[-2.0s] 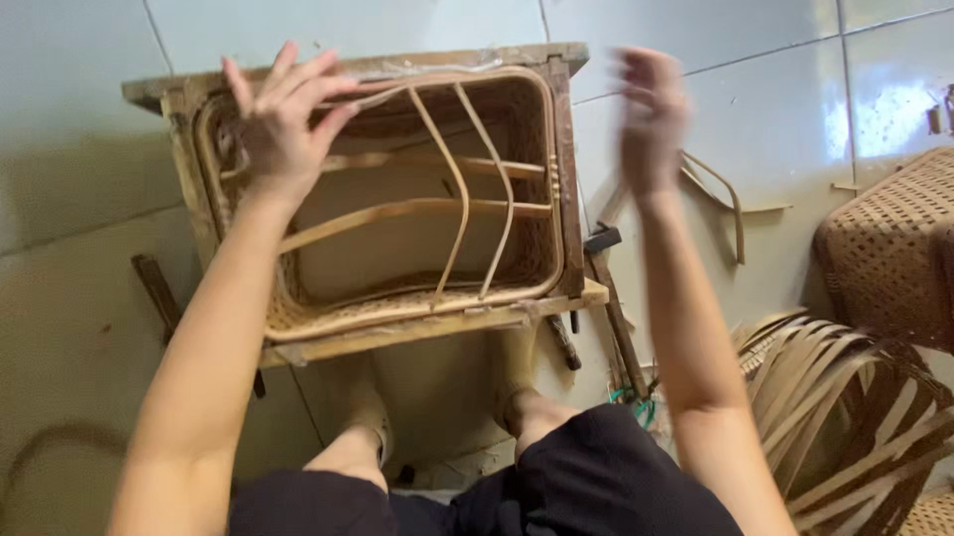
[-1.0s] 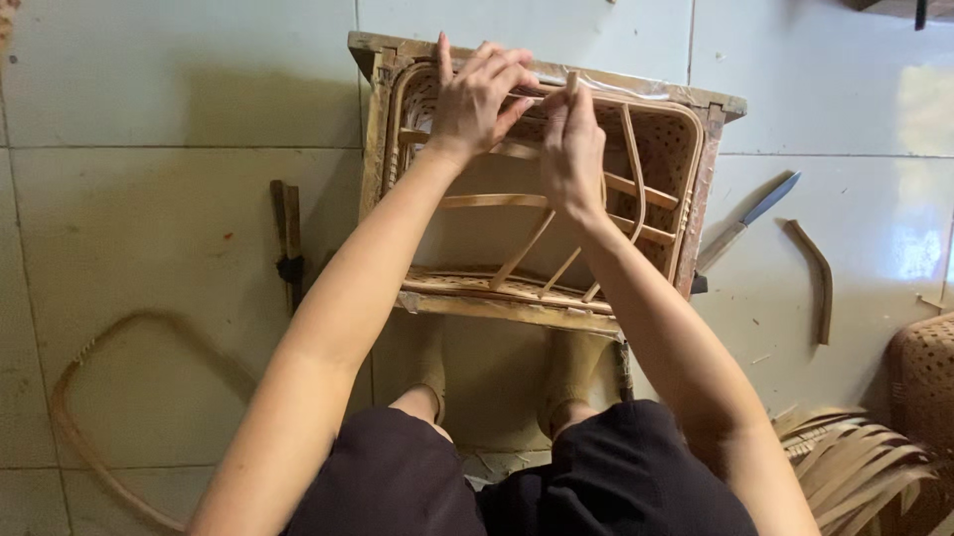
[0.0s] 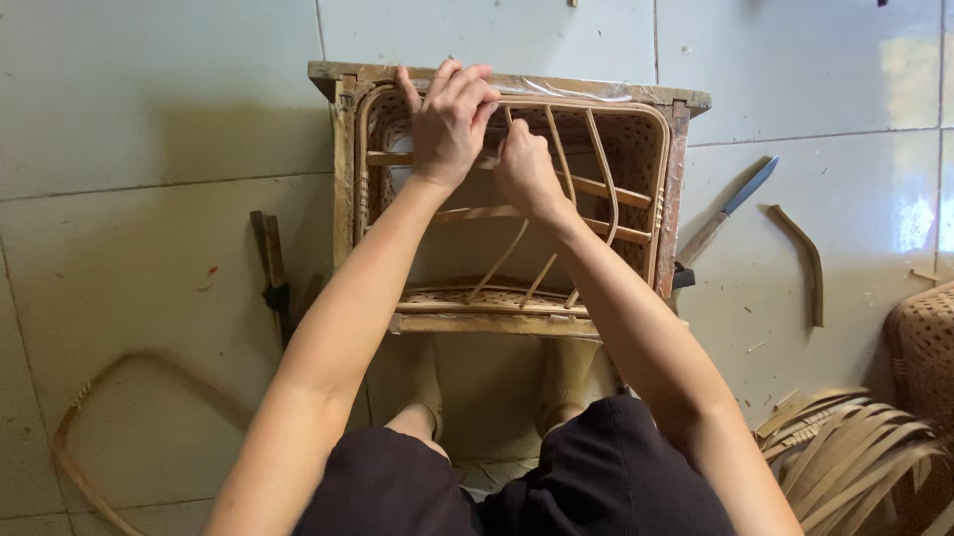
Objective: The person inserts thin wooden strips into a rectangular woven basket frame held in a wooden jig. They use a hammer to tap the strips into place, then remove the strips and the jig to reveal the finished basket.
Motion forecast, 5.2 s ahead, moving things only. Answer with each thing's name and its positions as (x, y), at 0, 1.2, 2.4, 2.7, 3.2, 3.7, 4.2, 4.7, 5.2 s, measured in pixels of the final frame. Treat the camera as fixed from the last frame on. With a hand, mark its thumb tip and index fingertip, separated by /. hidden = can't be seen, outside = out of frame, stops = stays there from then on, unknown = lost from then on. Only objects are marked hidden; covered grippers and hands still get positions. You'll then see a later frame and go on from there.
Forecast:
bent bamboo strip: (814, 256) (814, 256) (814, 256) (767, 261) (499, 226) (478, 214) (481, 219) (488, 190) (488, 190)
hammer with wooden handle: (683, 280) (683, 280) (683, 280) (683, 280) (683, 280) (683, 280) (683, 280) (683, 280) (676, 319)
left hand: (495, 96)/(492, 97) (461, 99)/(453, 88) (436, 104)/(432, 102) (445, 102)/(445, 96) (456, 94)/(455, 91) (447, 96)/(447, 91) (446, 91)/(445, 93) (392, 84)/(408, 87) (366, 86)/(299, 37)
right hand: (508, 137)/(512, 141) (511, 112)/(501, 63) (745, 114)/(756, 83) (767, 217)/(771, 216) (507, 91)/(495, 77) (461, 113)/(465, 117) (463, 127)/(464, 123) (693, 167)/(695, 145) (668, 307)/(684, 295)

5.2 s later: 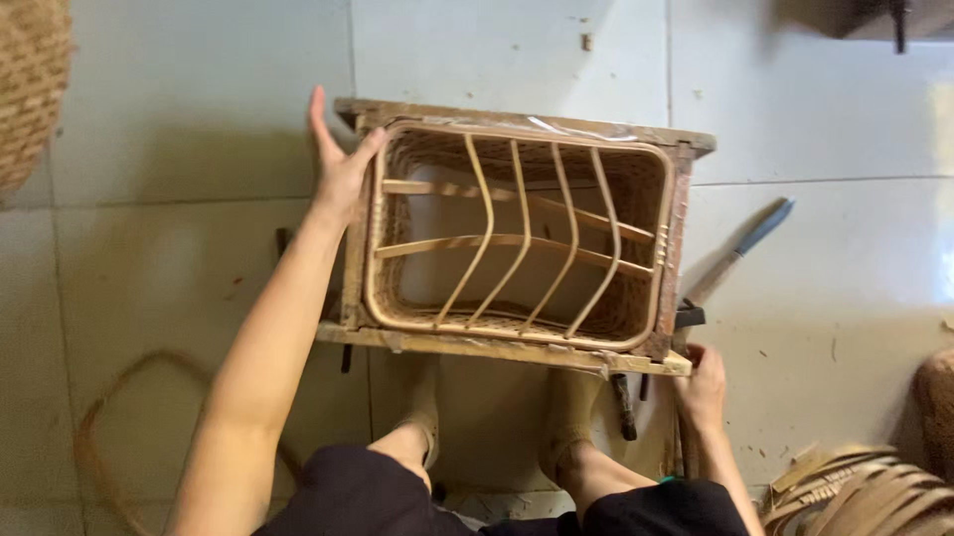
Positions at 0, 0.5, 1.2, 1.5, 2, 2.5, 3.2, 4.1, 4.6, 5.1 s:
wooden jig holding a woven basket: (514, 235) (526, 231) (532, 231) (533, 229) (531, 233) (529, 223) (512, 232) (539, 233) (530, 221) (533, 239)
hammer with wooden handle: (687, 365) (762, 322) (364, 154) (361, 162) (386, 177) (533, 153) (739, 243) (628, 440) (729, 393) (694, 365)
left hand: (384, 130)/(326, 85) (384, 158)/(347, 124) (385, 185)/(367, 138) (384, 206)/(367, 154) (389, 204)/(356, 141) (434, 148)/(486, 123) (450, 146)/(485, 122) (382, 266)/(373, 246) (387, 243)/(359, 213) (358, 223)/(366, 210)
right hand: (678, 352)/(696, 341) (754, 295)/(761, 284) (456, 186)/(434, 127) (456, 193)/(438, 141) (481, 206)/(458, 158) (594, 202)/(596, 142) (714, 283)/(743, 240) (649, 421)/(647, 389) (705, 375)/(736, 376) (707, 330)/(731, 318)

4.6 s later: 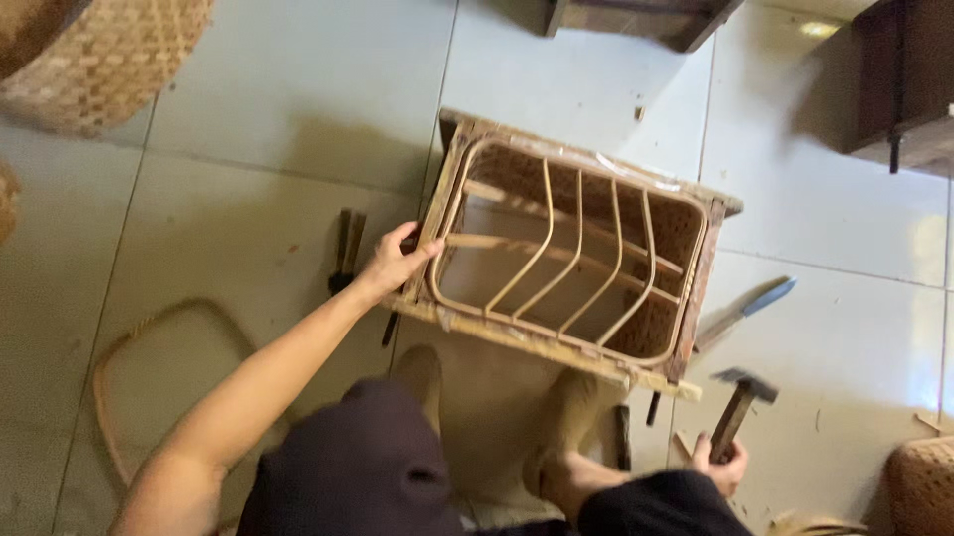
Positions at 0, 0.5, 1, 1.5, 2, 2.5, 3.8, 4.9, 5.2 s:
wooden jig holding a woven basket: (563, 253) (564, 270) (576, 249) (574, 236) (571, 262) (571, 248) stops
hammer with wooden handle: (732, 420) (702, 388) (664, 385) (664, 385) (664, 385) (667, 413) (693, 334) (537, 278) (560, 256)
flat bamboo stick: hidden (347, 320) (347, 320) (347, 320) (347, 320) (347, 320) (484, 270) (480, 251) (479, 259)
left hand: (444, 244)/(419, 218) (414, 228)/(421, 220) (408, 240)/(417, 219) (398, 202)/(396, 186) (407, 253)/(416, 234) (318, 318)/(316, 315) (494, 306)/(484, 298) (467, 290)/(465, 282) (461, 295)/(461, 285)
right hand: (706, 425)/(734, 430) (711, 382)/(734, 375) (695, 331)/(695, 306) (763, 302)/(766, 291) (715, 324)/(710, 315) (708, 404)/(745, 401) (784, 371)/(760, 378) (537, 327)/(529, 302) (551, 306)/(552, 291)

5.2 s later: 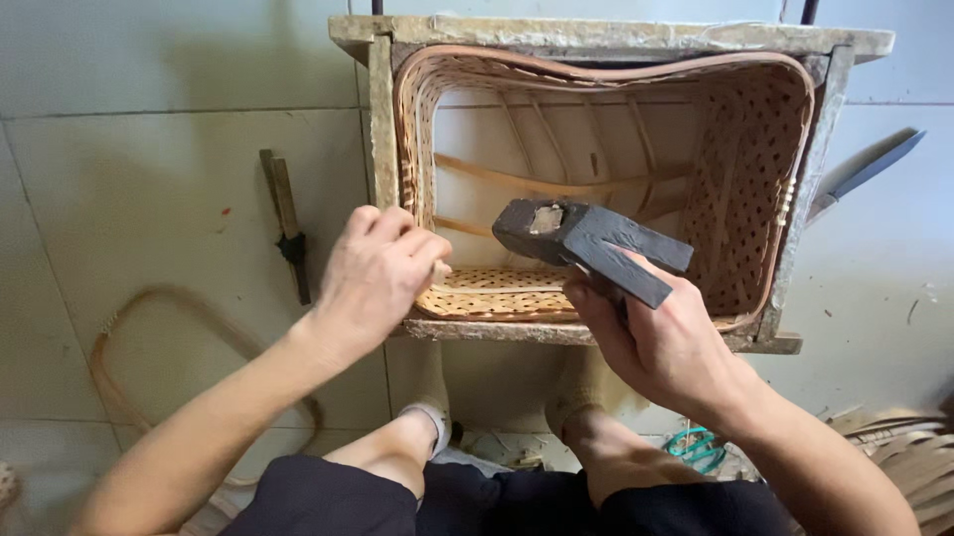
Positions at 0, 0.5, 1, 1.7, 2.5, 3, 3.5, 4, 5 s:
wooden jig holding a woven basket: (604, 182) (604, 182) (604, 182) (604, 182) (604, 182) (581, 199) (614, 130) (583, 170) (588, 176)
hammer with wooden handle: (593, 256) (525, 318) (572, 273) (603, 232) (845, 360) (863, 394) stops
flat bamboo stick: (441, 272) (435, 252) (442, 218) (449, 150) (325, 310) (326, 348) stops
left hand: (444, 267)/(441, 253) (438, 265)/(443, 244) (444, 215)/(439, 202) (452, 141)/(443, 137) (342, 246)/(325, 214) (379, 197)/(387, 157) (301, 116)/(289, 79) (363, 172)/(352, 147) (426, 141)/(371, 90)
right hand: (579, 296)/(580, 270) (531, 335)/(513, 269) (557, 298)/(549, 274) (563, 244)/(560, 225) (860, 298)/(873, 308) (770, 194)/(762, 197) (854, 198)/(847, 192) (770, 231)/(792, 207) (777, 290)/(811, 273)

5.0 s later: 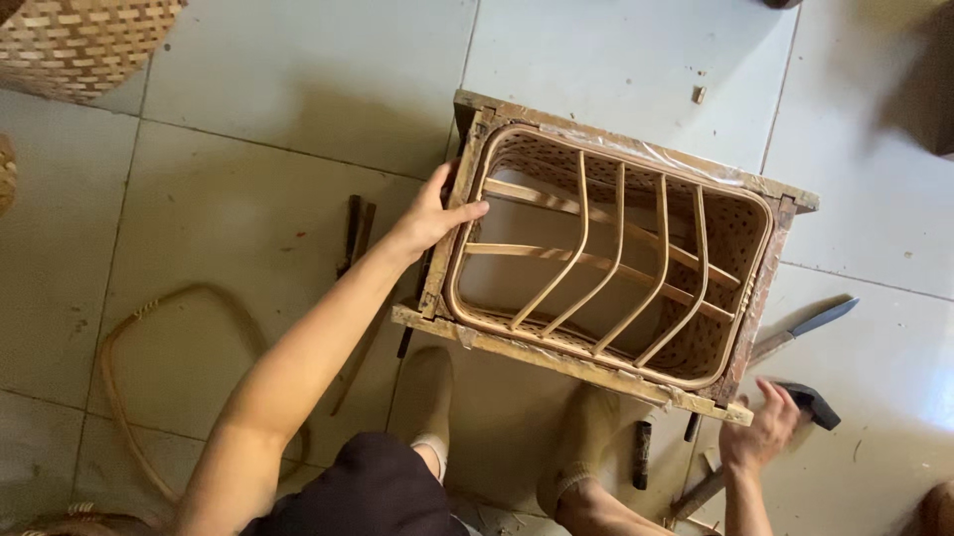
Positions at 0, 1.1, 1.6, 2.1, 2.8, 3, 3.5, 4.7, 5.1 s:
wooden jig holding a woven basket: (604, 256) (608, 245) (612, 245) (608, 251) (608, 251) (608, 251) (594, 279) (401, 0) (423, 53)
hammer with wooden handle: (763, 439) (579, 248) (529, 233) (741, 183) (767, 459) (758, 461) outside stops
wooden clamp with black binding: (356, 238) (356, 238) (356, 238) (351, 240) (324, 308) (322, 335) (322, 335) hidden hidden
left hand: (485, 207)/(447, 164) (460, 286)/(452, 223) (461, 283)/(453, 221) (383, 251)/(359, 221) (325, 308)/(297, 294) (363, 309)/(334, 282) (466, 353)/(494, 342) (457, 158)/(468, 135) (485, 160)/(503, 125)
right hand: (739, 395)/(766, 383) (616, 295)/(601, 261) (553, 257)/(539, 209) (726, 268)/(748, 228) (740, 457)/(779, 469) (758, 448)/(790, 444) (719, 441)/(717, 419) (759, 398)/(804, 387) (734, 480)/(784, 469)

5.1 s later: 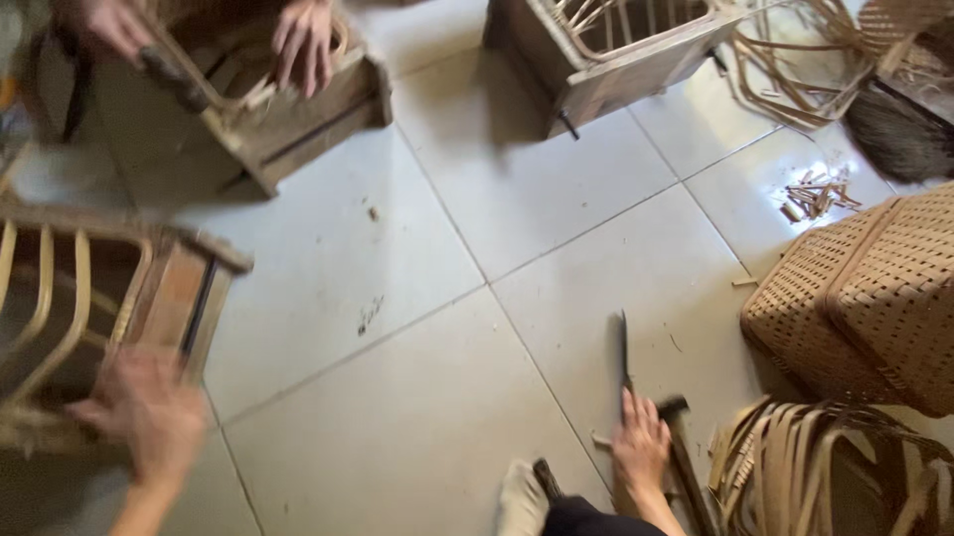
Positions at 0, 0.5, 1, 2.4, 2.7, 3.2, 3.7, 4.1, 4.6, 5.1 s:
wooden jig holding a woven basket: (97, 335) (78, 331) stops
smaller wooden jig holding a basket: (611, 52) (611, 52) (599, 33) (468, 431) (451, 484) (435, 482) outside outside outside outside
curved bamboo brace strips: hidden hidden hidden (446, 310) (446, 310) (446, 310) (446, 310) (481, 436) (485, 408) (474, 342)
left hand: (200, 390)/(184, 356) (372, 344)/(367, 280) (372, 350)/(365, 291) (425, 447)/(443, 406) (431, 450)/(454, 425) (433, 455)/(454, 434) outside outside outside (364, 530)/(303, 492)
right hand: (613, 421)/(627, 384) (580, 182)/(595, 150) (546, 163)/(563, 148) (618, 515)/(626, 481) outside outside outside outside outside (370, 487)/(381, 467)

